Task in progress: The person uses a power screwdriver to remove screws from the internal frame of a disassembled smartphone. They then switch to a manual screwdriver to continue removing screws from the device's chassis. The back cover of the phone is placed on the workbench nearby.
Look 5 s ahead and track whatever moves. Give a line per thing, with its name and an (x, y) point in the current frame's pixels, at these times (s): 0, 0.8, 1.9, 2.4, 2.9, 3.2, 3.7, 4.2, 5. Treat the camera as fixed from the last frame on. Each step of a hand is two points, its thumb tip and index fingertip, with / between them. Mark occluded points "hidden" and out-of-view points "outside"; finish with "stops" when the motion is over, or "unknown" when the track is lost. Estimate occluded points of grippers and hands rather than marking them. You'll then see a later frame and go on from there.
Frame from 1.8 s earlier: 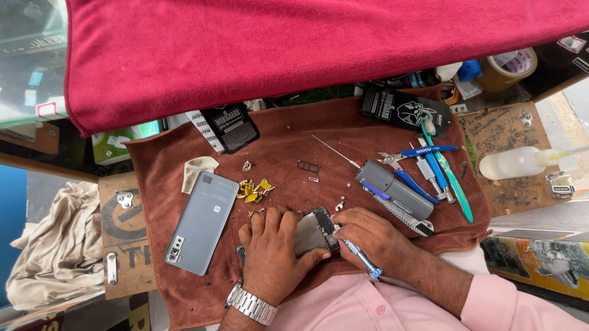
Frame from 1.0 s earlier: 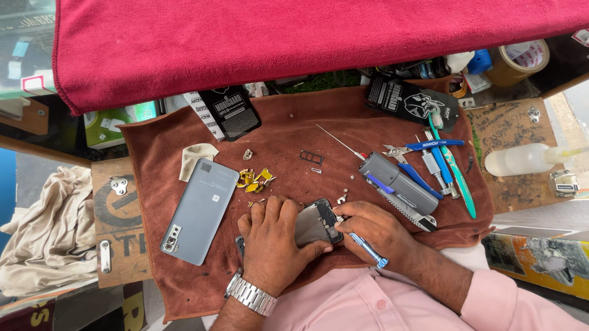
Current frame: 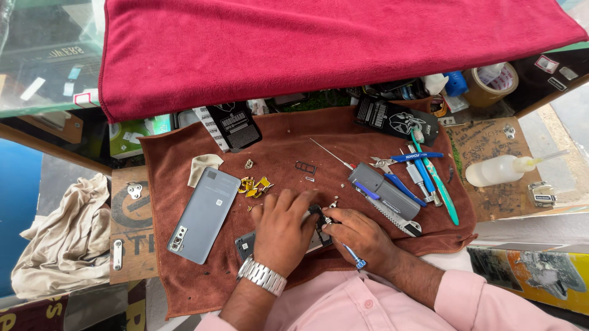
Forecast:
blue and silver precision screwdriver: (350, 250) (350, 245) (354, 232) (349, 234) (356, 220) (356, 231) (353, 235) (351, 234) (353, 213)
left hand: (314, 218)/(312, 199) (313, 209)/(314, 202) (312, 213)/(316, 207) (311, 212)/(316, 207) (313, 207)/(317, 202) (312, 209)/(314, 203) (314, 207)/(314, 203) (307, 201)/(306, 199) (310, 212)/(314, 206)
right hand: (332, 236)/(327, 227) (335, 235)/(333, 223) (334, 227)/(334, 216) (331, 228)/(330, 217) (336, 219)/(337, 212) (334, 228)/(337, 218) (334, 232)/(337, 218) (334, 230)/(336, 217) (330, 214)/(335, 211)

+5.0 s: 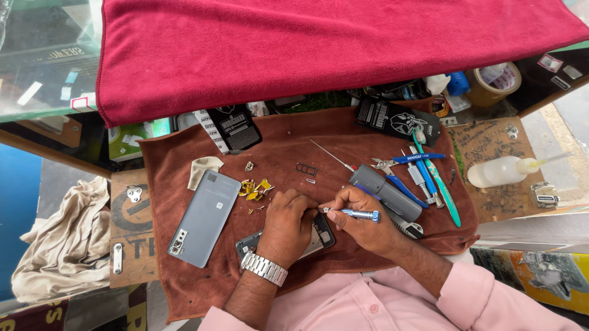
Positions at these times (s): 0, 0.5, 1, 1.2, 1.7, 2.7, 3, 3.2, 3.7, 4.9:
blue and silver precision screwdriver: (353, 213) (361, 212) (356, 220) (354, 221) (354, 221) (347, 223) (351, 205) (351, 198) (356, 199) (353, 217)
left hand: (311, 213)/(315, 208) (309, 213)/(311, 207) (303, 209)/(305, 203) (302, 196)/(300, 197) (305, 201)/(304, 198) (308, 212)/(312, 207) (309, 213)/(313, 205) (311, 212)/(313, 205) (308, 211)/(311, 202) (288, 189)/(287, 191)
right hand: (331, 215)/(335, 212) (341, 206)/(339, 201) (337, 222)/(335, 212) (335, 222)/(337, 214) (332, 222)/(337, 217) (325, 221)/(334, 218) (327, 208)/(333, 208) (329, 202)/(334, 202) (349, 189)/(339, 193) (334, 218)/(332, 210)

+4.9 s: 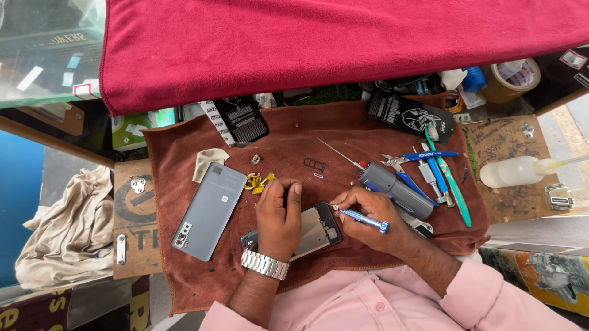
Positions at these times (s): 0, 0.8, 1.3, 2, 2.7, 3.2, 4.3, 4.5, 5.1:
left hand: (297, 187)/(295, 189) (289, 182)/(293, 188) (318, 199)/(321, 195) (309, 215)/(306, 212) (319, 206)/(318, 204) (316, 205)/(311, 203) (307, 192)/(302, 193) (311, 199)/(308, 199) (309, 207)/(313, 202)

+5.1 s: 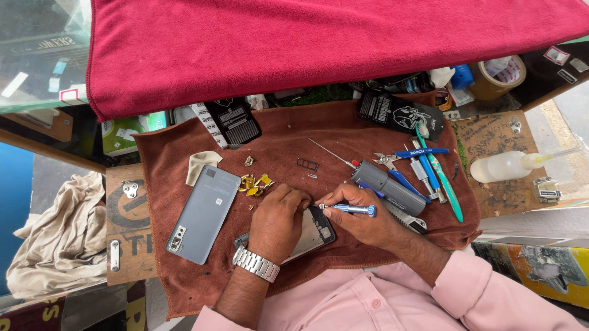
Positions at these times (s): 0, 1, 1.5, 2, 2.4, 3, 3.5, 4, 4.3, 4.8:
blue and silver precision screwdriver: (350, 208) (353, 219) (354, 217) (347, 220) (346, 218) (356, 213) (350, 215) (347, 219) (348, 227) (343, 232)
left hand: (302, 207)/(306, 202) (303, 206)/(303, 202) (302, 204)/(303, 201) (295, 191)/(292, 193) (303, 206)/(304, 204) (303, 207)/(302, 201) (304, 197)/(299, 199) (295, 212)/(295, 213) stops
right hand: (326, 212)/(326, 208) (331, 221)/(333, 210) (333, 219)/(333, 211) (327, 221)/(327, 211) (325, 221)/(324, 212) (334, 214)/(336, 208) (328, 217)/(328, 209) (327, 223)/(326, 212) stops

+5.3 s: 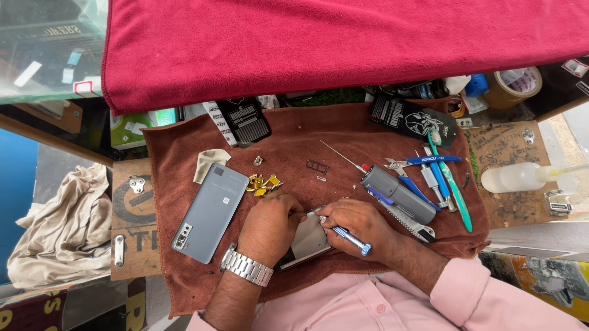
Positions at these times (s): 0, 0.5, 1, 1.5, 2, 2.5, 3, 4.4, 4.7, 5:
blue and silver precision screwdriver: (348, 236) (351, 232) (347, 233) (356, 215) (354, 217) (353, 223) (329, 230) (373, 228) (405, 238) (383, 251)
opened black smartphone chassis: (288, 241) (289, 242) (288, 241) (291, 237) (290, 239) (292, 244) (292, 244) (293, 240) (300, 239) (308, 232)
left hand: (302, 216)/(299, 215) (302, 216)/(297, 216) (302, 215)/(299, 214) (304, 211)/(306, 210) (305, 215)/(300, 206) (234, 264)/(236, 261) outside (308, 269)/(289, 216) (294, 255)/(314, 216) (313, 260)/(320, 209)
right hand: (326, 232)/(327, 225) (330, 229)/(330, 220) (325, 231)/(326, 223) (333, 214)/(334, 208) (331, 215)/(334, 208) (331, 219)/(323, 208) (316, 213)/(314, 208) (348, 205)/(349, 208) (378, 222)/(372, 219) (361, 244)/(367, 235)

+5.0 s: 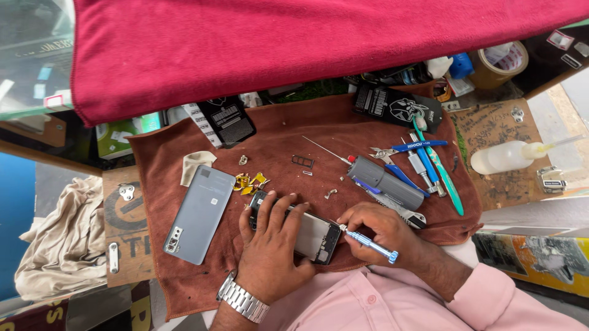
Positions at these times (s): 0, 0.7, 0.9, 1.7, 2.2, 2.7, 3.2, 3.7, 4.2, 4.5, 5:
blue and silver precision screwdriver: (370, 243) (367, 245) (367, 242) (362, 245) (357, 247) (360, 249) (360, 245) (360, 241) (359, 244) (354, 245) (362, 243)
left hand: (300, 255)/(304, 205) (320, 235)/(296, 214) (319, 236)/(298, 224) (320, 234)/(312, 211) (318, 231)/(318, 216) (310, 215)/(314, 210) (312, 216)/(314, 210) (310, 219)/(315, 214) stops
right hand: (348, 237)/(353, 228) (347, 242)/(352, 232) (345, 240)/(351, 229) (338, 239)/(344, 230) (336, 238)/(339, 231) (337, 239)/(340, 233) (337, 239)/(341, 231) (336, 239)/(341, 229) (335, 239)/(340, 230) (331, 237)/(333, 230) (336, 236)/(342, 229)

